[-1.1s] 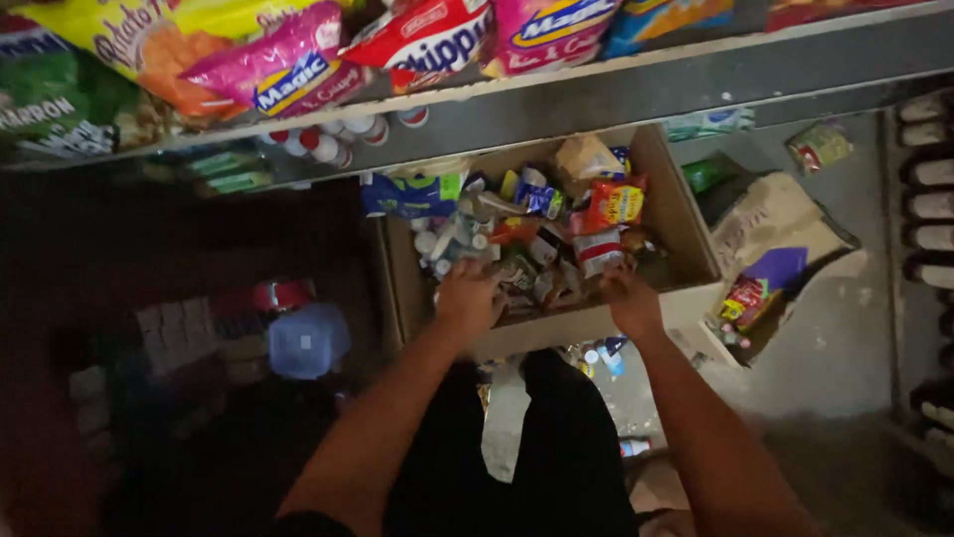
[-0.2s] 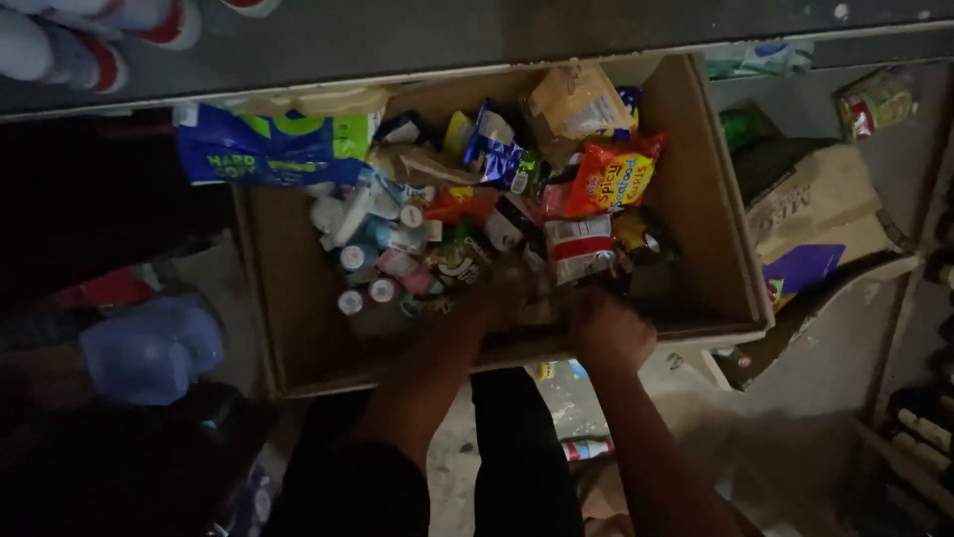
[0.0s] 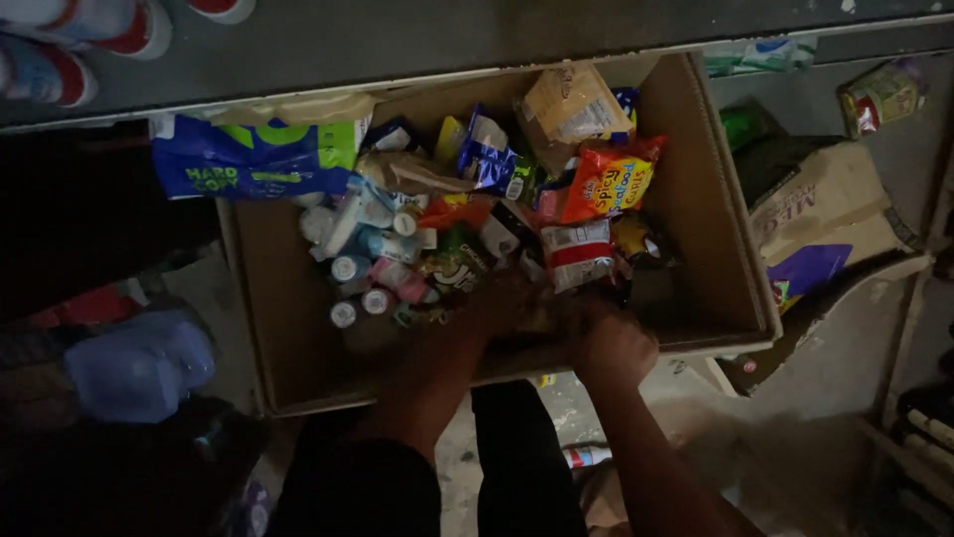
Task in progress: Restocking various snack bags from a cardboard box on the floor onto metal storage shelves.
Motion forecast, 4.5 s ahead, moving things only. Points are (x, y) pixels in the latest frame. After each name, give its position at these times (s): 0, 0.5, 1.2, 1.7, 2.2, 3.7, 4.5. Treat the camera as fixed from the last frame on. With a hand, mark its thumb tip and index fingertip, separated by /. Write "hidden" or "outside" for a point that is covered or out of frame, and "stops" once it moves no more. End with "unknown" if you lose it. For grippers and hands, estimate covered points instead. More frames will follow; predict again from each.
red Chippy snack bag: hidden (483, 308) outside hidden hidden hidden hidden
left hand: (492, 305)/(486, 286) (468, 298)/(464, 283) outside unknown
right hand: (572, 312)/(590, 317) (574, 309)/(592, 317) outside/(663, 443) unknown

